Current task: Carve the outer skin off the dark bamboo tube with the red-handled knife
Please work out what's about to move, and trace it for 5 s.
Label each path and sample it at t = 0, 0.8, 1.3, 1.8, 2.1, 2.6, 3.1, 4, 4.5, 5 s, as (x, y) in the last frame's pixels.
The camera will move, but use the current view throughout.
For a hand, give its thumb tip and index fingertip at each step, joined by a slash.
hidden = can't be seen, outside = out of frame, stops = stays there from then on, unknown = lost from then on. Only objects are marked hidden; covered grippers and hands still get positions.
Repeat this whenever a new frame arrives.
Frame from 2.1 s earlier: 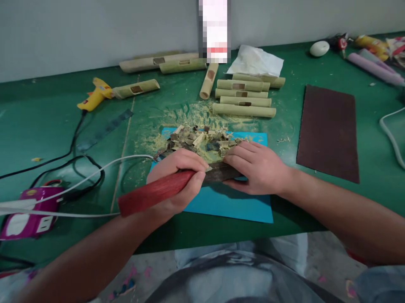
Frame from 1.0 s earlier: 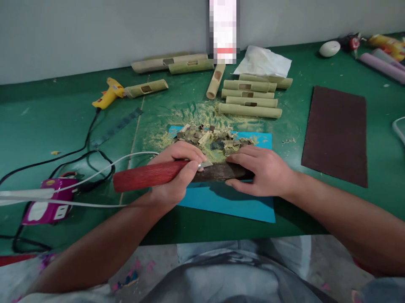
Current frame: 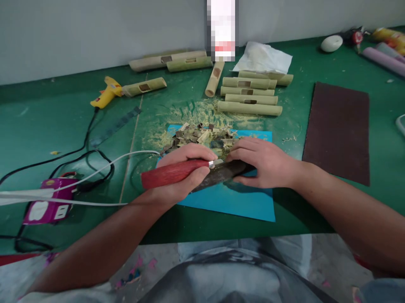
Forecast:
red-handled knife: (178, 172) (190, 183) (193, 183) (191, 183) (190, 182) (184, 180) (189, 180) (182, 174) (185, 176) (180, 177)
dark bamboo tube: (223, 173) (225, 166) (226, 166) (226, 165) (223, 165) (222, 165) (223, 165) (221, 165) stops
left hand: (168, 170)/(175, 167) (180, 186)/(187, 177) (180, 185)/(189, 177) unknown
right hand: (194, 182)/(189, 169) (198, 169)/(190, 163) (198, 169)/(190, 162) (196, 175)/(190, 162) (195, 175)/(190, 163) (194, 174)/(191, 163) (195, 174)/(191, 164) (192, 175)/(191, 163) stops

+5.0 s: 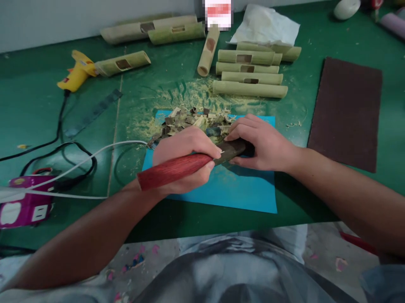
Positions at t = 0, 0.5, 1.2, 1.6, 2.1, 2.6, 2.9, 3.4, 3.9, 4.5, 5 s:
red-handled knife: (178, 169) (165, 177) (162, 170) (171, 173) (176, 171) (184, 167) (186, 168) (171, 176) (165, 179) (164, 180) (162, 171)
left hand: (175, 164)/(182, 168) (172, 168)/(171, 171) (165, 162)/(164, 157) (174, 173)/(171, 163) (178, 170)/(177, 164) (186, 173)/(184, 163) (186, 169)/(187, 165) (174, 166)/(178, 169) (172, 167)/(173, 169) (172, 167)/(174, 171) (165, 172)/(168, 163)

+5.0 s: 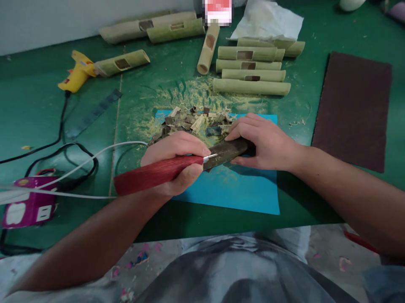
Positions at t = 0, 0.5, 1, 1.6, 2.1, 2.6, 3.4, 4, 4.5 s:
red-handled knife: (162, 172) (167, 174) (158, 180) (170, 171) (163, 168) (160, 169) (182, 163) (184, 163) (178, 172)
left hand: (165, 173)/(168, 163) (178, 166)/(177, 170) (168, 165)/(168, 169) (179, 169)/(180, 166) (175, 160)/(173, 169) (166, 158)/(169, 168) (177, 167)/(185, 158) (179, 166)/(186, 161) (177, 165)/(181, 165)

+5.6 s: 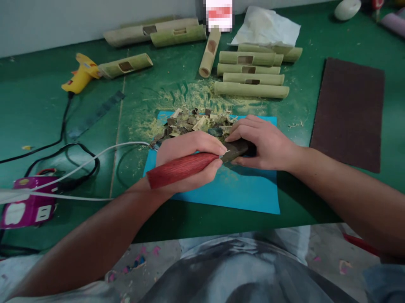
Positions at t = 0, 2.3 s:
red-handled knife: (185, 168) (159, 170)
left hand: (183, 165)/(188, 165) (163, 159)/(165, 165)

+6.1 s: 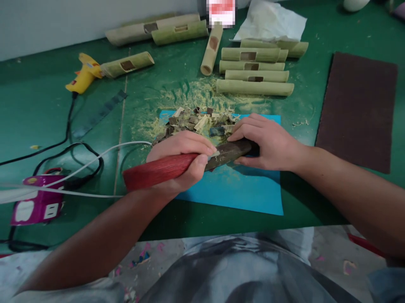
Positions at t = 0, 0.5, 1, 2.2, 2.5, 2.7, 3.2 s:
red-handled knife: (166, 169) (167, 169) hidden (189, 171) stops

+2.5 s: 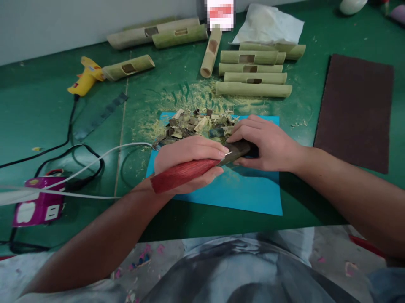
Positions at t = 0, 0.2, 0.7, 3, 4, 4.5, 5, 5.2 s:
red-handled knife: (188, 173) (188, 172) (189, 174) hidden (185, 150) (182, 147) (104, 180) (210, 157)
dark bamboo tube: (226, 155) (226, 155) (226, 155) (224, 155) (224, 162) (226, 161) (233, 128) (260, 105)
right hand: (195, 167)/(192, 153) (195, 167)/(192, 153) (194, 167)/(192, 154) (193, 167)/(189, 153) (178, 174)/(186, 162) (176, 174)/(187, 161) (192, 150)/(194, 135) (199, 132)/(210, 125)

